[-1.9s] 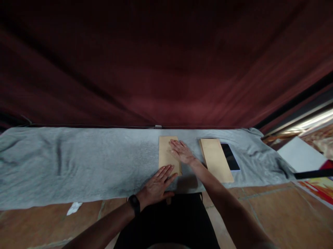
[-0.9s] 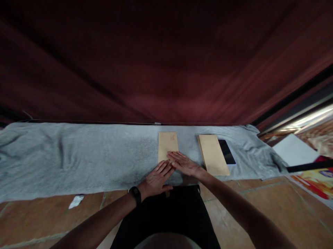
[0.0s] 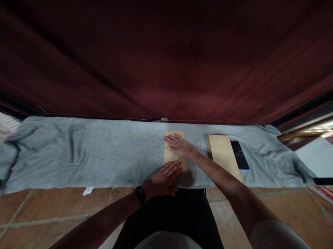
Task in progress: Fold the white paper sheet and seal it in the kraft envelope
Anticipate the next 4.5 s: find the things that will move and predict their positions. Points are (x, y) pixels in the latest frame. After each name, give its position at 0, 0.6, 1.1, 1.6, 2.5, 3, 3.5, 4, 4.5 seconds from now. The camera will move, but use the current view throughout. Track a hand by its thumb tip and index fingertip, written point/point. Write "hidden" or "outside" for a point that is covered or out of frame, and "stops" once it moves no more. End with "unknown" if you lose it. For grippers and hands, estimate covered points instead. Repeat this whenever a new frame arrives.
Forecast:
kraft paper envelope: (175, 149) (175, 149) (175, 149) (175, 149) (175, 149) (175, 149) (175, 149) (176, 145) (181, 152)
left hand: (177, 191)/(183, 170) (177, 190)/(180, 173) (179, 190)/(183, 171) (173, 189)/(174, 171) (184, 157)/(188, 149) (180, 182)/(184, 167) (169, 167)/(166, 153) (181, 163)/(176, 149) (177, 164)/(168, 150)
right hand: (168, 148)/(163, 141) (171, 171)/(166, 161) (182, 187)/(181, 172) (180, 183)/(179, 170) (182, 182)/(180, 171) (181, 183)/(179, 172) (181, 180)/(179, 168) (187, 168)/(183, 167) (184, 171)/(183, 174)

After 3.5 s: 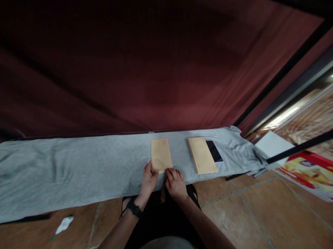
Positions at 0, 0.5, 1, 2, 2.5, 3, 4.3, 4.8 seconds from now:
left hand: (157, 171)/(153, 159) (165, 162)/(160, 152) (163, 166)/(155, 156) (167, 145)/(168, 139) (171, 155)/(173, 147) (171, 172)/(176, 163) (166, 192)/(168, 174) (158, 190)/(159, 174)
right hand: (168, 179)/(165, 170) (171, 167)/(168, 167) (169, 169)/(169, 173) (171, 180)/(167, 171) (172, 180)/(167, 172) (173, 179)/(169, 173) (169, 183)/(167, 172) (176, 174)/(174, 167)

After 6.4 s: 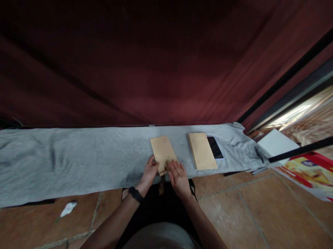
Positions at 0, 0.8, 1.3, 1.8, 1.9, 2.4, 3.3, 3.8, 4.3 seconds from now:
kraft paper envelope: (164, 154) (163, 154) (162, 153) (167, 148) (170, 148) (191, 148) (202, 149) stops
right hand: (170, 174)/(169, 164) (172, 173)/(172, 162) (171, 172)/(172, 161) (174, 169)/(174, 158) (178, 165)/(176, 157) (203, 164)/(200, 165) (215, 168)/(215, 160) (215, 167)/(213, 161) (218, 165)/(214, 160)

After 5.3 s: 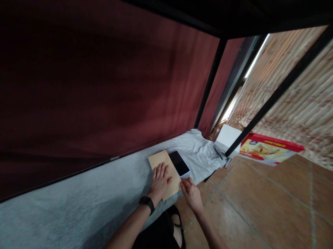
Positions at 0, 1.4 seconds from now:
left hand: (170, 178)/(169, 166) (162, 183)/(158, 172)
right hand: (182, 184)/(179, 180) (186, 159)/(185, 164)

